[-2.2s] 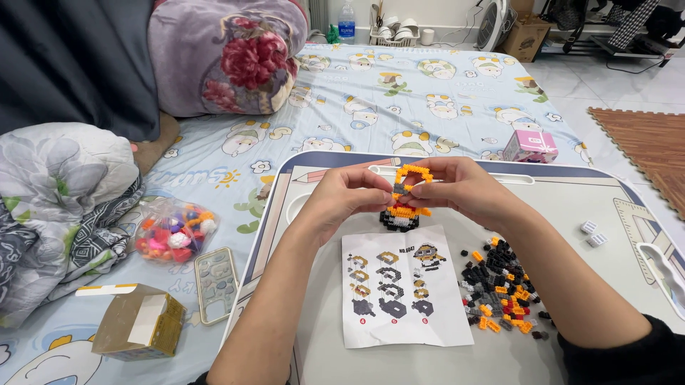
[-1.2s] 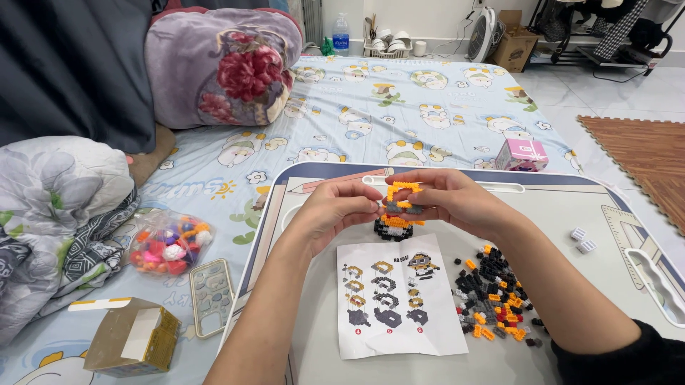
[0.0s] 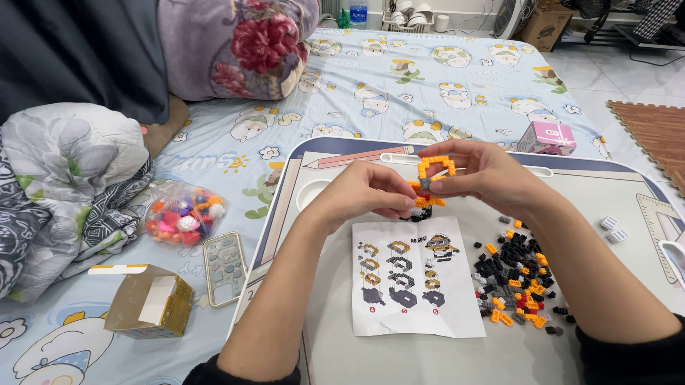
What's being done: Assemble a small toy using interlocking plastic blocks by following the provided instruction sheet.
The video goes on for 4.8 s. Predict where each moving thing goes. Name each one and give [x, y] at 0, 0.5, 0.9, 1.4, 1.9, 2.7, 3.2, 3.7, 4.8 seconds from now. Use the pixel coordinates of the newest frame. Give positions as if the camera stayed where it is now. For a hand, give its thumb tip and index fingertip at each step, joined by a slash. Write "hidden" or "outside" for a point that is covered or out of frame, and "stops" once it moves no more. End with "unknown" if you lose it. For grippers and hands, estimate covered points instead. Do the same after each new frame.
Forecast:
orange and grey block ring: [435, 173] [443, 172] [443, 180] [438, 191] [432, 186] [421, 187] stops
black, white and orange block figure: [420, 204] [420, 204] [420, 204] [420, 204] [411, 193] [401, 191] stops
left hand: [413, 210]/[417, 198] [409, 239]/[414, 229] [370, 220]/[377, 208] [387, 222]/[385, 193] [425, 223]/[418, 180] [417, 217]/[413, 175] [417, 220]/[413, 175] [418, 222]/[413, 176] [416, 225]/[409, 184]
right hand: [434, 190]/[421, 155] [437, 190]/[427, 154] [442, 205]/[425, 161] [429, 219]/[415, 182] [421, 213]/[413, 173] [410, 210]/[406, 171] stops

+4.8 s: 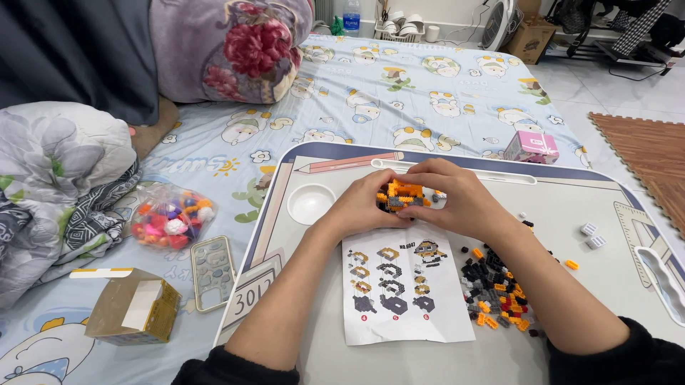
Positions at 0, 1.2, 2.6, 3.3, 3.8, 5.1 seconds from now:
orange and grey block ring: [415, 196] [416, 196] [421, 197] [428, 188] [430, 187] [453, 193]
black, white and orange block figure: [397, 199] [398, 201] [405, 205] [409, 194] [418, 175] [424, 176]
left hand: [412, 230]/[405, 189] [412, 233]/[406, 192] [405, 181]/[403, 185] [404, 187]/[395, 182] [415, 198]/[406, 148] [425, 212]/[421, 149]
right hand: [403, 212]/[399, 178] [403, 215]/[402, 181] [403, 220]/[404, 185] [410, 215]/[409, 175] [422, 202]/[420, 165] [429, 209]/[428, 147]

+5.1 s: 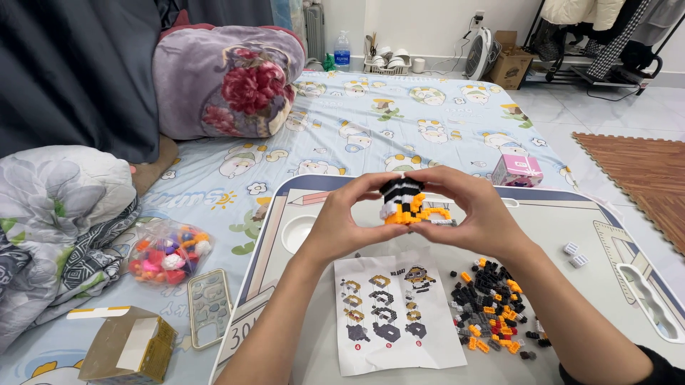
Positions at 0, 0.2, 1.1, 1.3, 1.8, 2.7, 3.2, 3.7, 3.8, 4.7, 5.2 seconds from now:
right hand: [413, 232]/[407, 174] [413, 237]/[407, 182] [419, 233]/[408, 178] [418, 238]/[405, 182] [425, 240]/[412, 184] [418, 218]/[418, 189] [418, 226]/[418, 163] [421, 232]/[418, 169] [422, 232]/[419, 169] [426, 238]/[414, 175] [425, 242]/[421, 160]

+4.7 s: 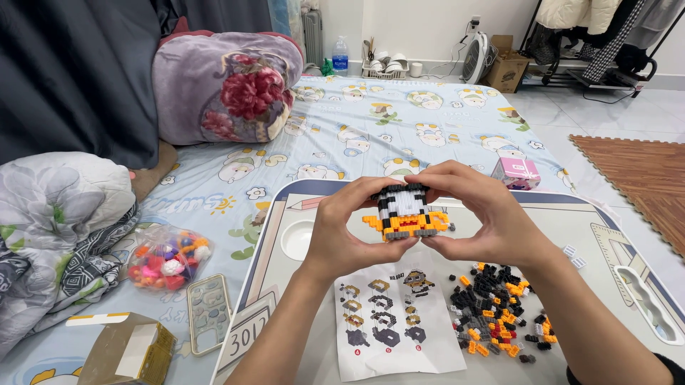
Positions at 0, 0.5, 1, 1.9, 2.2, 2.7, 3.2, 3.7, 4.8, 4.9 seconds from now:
orange and grey block ring: [425, 229] [427, 224] [426, 231] [441, 222] [440, 220] [439, 217] hidden hidden [430, 215] [430, 215]
black, white and orange block figure: [404, 211] [403, 202] [417, 211] [420, 208] [426, 205] [420, 200] [392, 216] [380, 226] stops
paper instruction sheet: [396, 315] [396, 315] [396, 315] [396, 315] [396, 315] [396, 315] [396, 315] [396, 315] [448, 314] [463, 293]
left hand: [416, 244]/[402, 184] [411, 234]/[398, 176] [416, 244]/[409, 185] [414, 224]/[407, 218] [415, 220]/[414, 213] [405, 218]/[407, 210] [386, 208]/[383, 213] [354, 222]/[351, 232] [361, 251]/[360, 254] [366, 251]/[363, 255]
right hand: [423, 241]/[411, 179] [422, 245]/[417, 163] [425, 240]/[418, 179] [425, 229]/[407, 180] [426, 227]/[415, 182] [422, 226]/[419, 174] [401, 230]/[395, 190] [393, 241]/[381, 205] [467, 252]/[466, 253] [481, 231]/[479, 240]

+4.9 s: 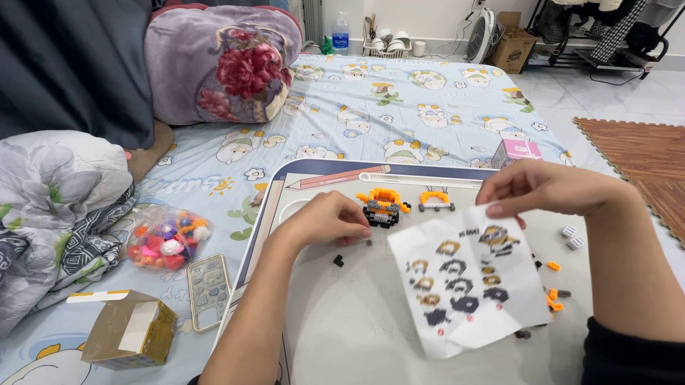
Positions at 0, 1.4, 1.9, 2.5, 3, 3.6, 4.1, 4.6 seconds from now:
paper instruction sheet: [469, 278] [408, 305] stops
small black block piece: [338, 260] hidden hidden [361, 198] [363, 200] [362, 201] [358, 200] [353, 199]
left hand: [369, 235]/[366, 239] [355, 186]/[357, 175] [358, 191]/[360, 182] [360, 196]/[360, 192] [360, 199]/[361, 195] [360, 199]/[363, 197] [358, 199]/[360, 196] [350, 198]/[356, 192]
right hand: [488, 215]/[485, 224] [412, 224]/[412, 176] [384, 222]/[384, 184] [385, 220]/[381, 187] stops

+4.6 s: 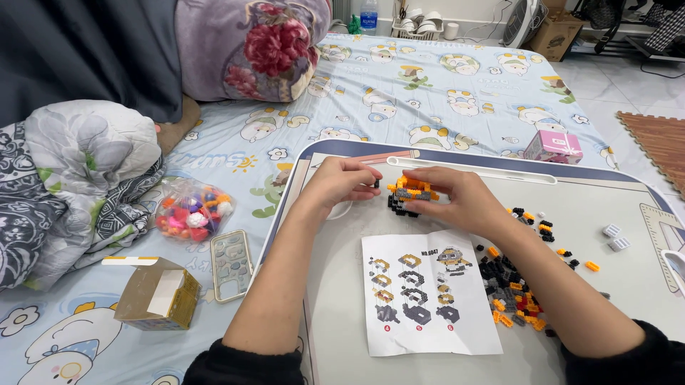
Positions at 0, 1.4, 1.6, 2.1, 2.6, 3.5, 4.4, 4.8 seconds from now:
paper instruction sheet: [429, 294] [437, 319] [441, 314] stops
small black block piece: [377, 183] [392, 234] [392, 234] [392, 234] [392, 234] [392, 234] hidden hidden
small orange block: hidden [376, 213] [381, 206] [393, 187] stops
left hand: [374, 181]/[380, 176] [368, 219]/[376, 212] [382, 189]/[388, 180] [388, 190]/[393, 180] [387, 189]/[395, 189] [391, 199]/[392, 188] [388, 238]/[385, 227] [376, 216]/[378, 206]
right hand: [407, 208]/[404, 172] [408, 293]/[408, 259] [405, 268]/[407, 243] [412, 211]/[408, 175] stops

